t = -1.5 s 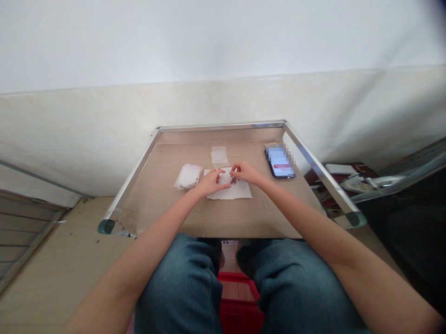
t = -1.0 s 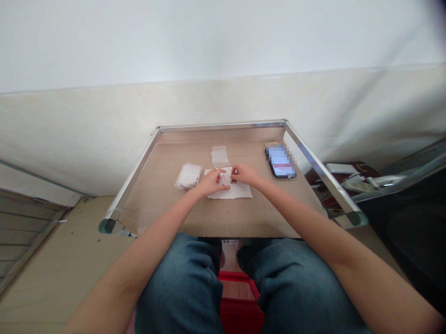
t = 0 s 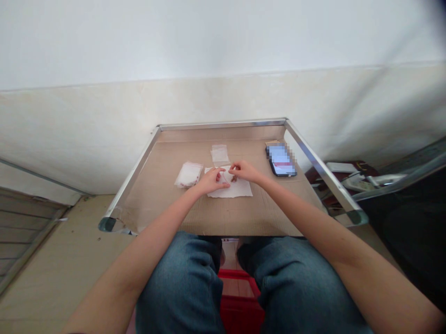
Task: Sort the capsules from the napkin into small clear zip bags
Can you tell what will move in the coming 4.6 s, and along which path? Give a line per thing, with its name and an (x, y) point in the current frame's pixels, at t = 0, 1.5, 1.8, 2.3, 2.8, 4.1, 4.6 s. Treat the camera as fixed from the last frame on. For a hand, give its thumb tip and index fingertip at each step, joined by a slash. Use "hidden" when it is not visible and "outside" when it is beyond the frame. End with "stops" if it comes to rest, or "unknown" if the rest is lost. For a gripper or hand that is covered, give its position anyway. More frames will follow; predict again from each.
left hand: (229, 186)/(225, 172) (227, 188)/(228, 174) (227, 189)/(227, 174) (227, 188)/(227, 174) (228, 187)/(226, 174) (221, 185)/(225, 173) (220, 178)/(225, 174)
right hand: (230, 172)/(230, 174) (234, 177)/(234, 178) (233, 176)/(234, 177) (233, 177)/(234, 177) (231, 175)/(231, 177) (235, 184)/(234, 179) (234, 183)/(233, 179)

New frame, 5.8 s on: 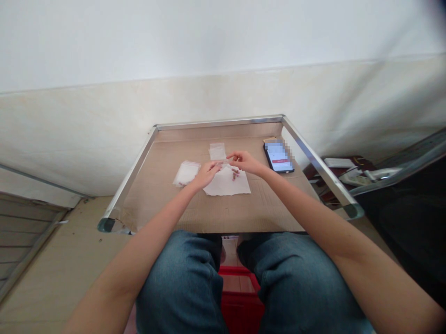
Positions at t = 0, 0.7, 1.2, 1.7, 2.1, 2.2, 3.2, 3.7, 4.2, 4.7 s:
left hand: (220, 166)/(225, 164) (217, 154)/(220, 158) (215, 153)/(218, 158) (215, 153)/(217, 159) (215, 154)/(219, 160) (216, 154)/(219, 160) (222, 157)/(222, 164) (221, 157)/(222, 165) (222, 158)/(222, 161) (222, 158)/(221, 160)
right hand: (231, 164)/(226, 159) (227, 155)/(233, 161) (227, 154)/(231, 162) (227, 156)/(233, 163) (226, 157)/(230, 163) stops

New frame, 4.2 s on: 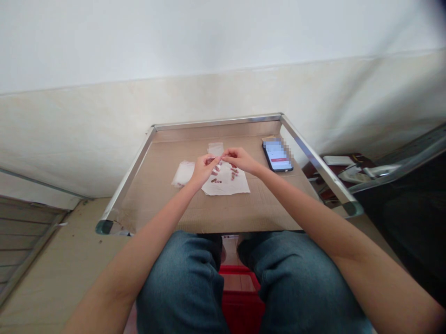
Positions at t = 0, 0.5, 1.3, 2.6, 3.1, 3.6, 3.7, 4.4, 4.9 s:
small clear zip bag: (217, 172) (217, 171) (219, 167) (183, 172) (183, 172) (178, 184) stops
small clear zip bag: (215, 148) (215, 148) (215, 148) (215, 148) (214, 152) (209, 149) (212, 148) (225, 158) (223, 159)
left hand: (221, 158)/(221, 161) (220, 158)/(220, 160) (215, 153)/(220, 158) (182, 162)/(181, 161) (180, 164)/(178, 158) (195, 157)/(189, 151) (200, 157)/(195, 150) (234, 170)/(220, 144) (235, 167)/(218, 137)
right hand: (222, 159)/(223, 161) (223, 158)/(225, 162) (225, 155)/(227, 159) (220, 159)/(220, 156) (223, 159)/(221, 162) (223, 148)/(222, 149) (226, 147)/(225, 148) (236, 156)/(234, 158) (231, 159)/(230, 161)

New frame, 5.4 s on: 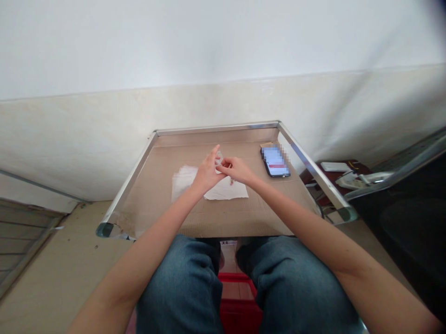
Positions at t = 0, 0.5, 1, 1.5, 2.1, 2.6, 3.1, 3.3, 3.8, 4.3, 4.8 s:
small clear zip bag: (220, 165) (221, 170) (221, 172) stops
left hand: (229, 172)/(220, 146) (232, 178)/(223, 157) (230, 180)/(223, 161) (230, 186)/(225, 167) stops
right hand: (218, 168)/(222, 171) (225, 168)/(227, 173) (232, 174)/(230, 174) (234, 185)/(232, 185) (227, 174)/(227, 175) (235, 179)/(237, 178) (234, 178)/(237, 177) (232, 172)/(233, 172) (232, 172)/(230, 171) (234, 179)/(233, 178) (233, 171)/(233, 171)

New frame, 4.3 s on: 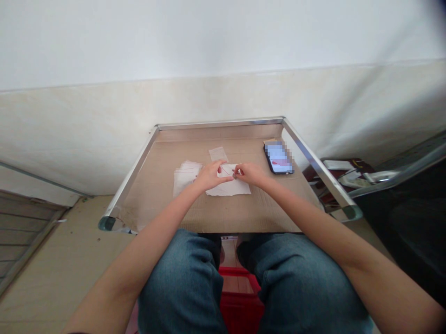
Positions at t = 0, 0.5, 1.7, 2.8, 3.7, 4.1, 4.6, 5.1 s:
left hand: (234, 179)/(227, 162) (233, 178)/(227, 162) (230, 177)/(225, 162) (231, 174)/(224, 158) (231, 174)/(225, 159) (230, 173)/(223, 157) (218, 159)/(217, 162) (221, 159)/(219, 161)
right hand: (237, 175)/(236, 174) (235, 167)/(236, 167) (234, 181)/(235, 181) (235, 178)/(238, 179) (226, 164)/(230, 169) (225, 168)/(228, 172) (232, 160)/(231, 155) (234, 159)/(234, 156)

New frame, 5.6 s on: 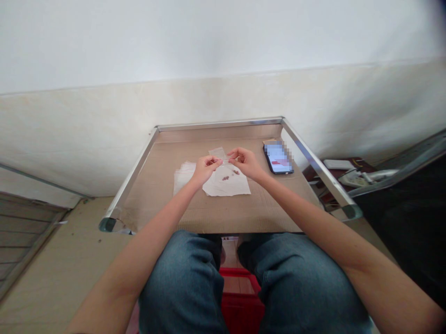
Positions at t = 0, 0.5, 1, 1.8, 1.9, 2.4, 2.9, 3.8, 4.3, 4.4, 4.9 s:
small clear zip bag: (224, 171) (224, 170) (223, 171) (221, 173) (221, 173) (223, 173) (222, 171) (227, 167) (225, 166) (223, 164) (186, 184)
left hand: (223, 161)/(221, 164) (222, 161)/(220, 165) (225, 162)/(225, 164) (227, 164)/(226, 165) (226, 163)/(225, 164) (227, 165)/(226, 165) (227, 164)/(226, 166) (223, 162)/(224, 164) (221, 160)/(223, 162) (216, 156)/(218, 160) (180, 174)/(181, 177)
right hand: (229, 161)/(229, 156) (230, 161)/(230, 154) (228, 162)/(230, 157) (227, 164)/(227, 157) (228, 164)/(227, 157) (227, 164)/(229, 161) (227, 164)/(230, 162) (236, 160)/(235, 157) (234, 158)/(234, 154) (234, 159)/(233, 155) (236, 171)/(236, 170)

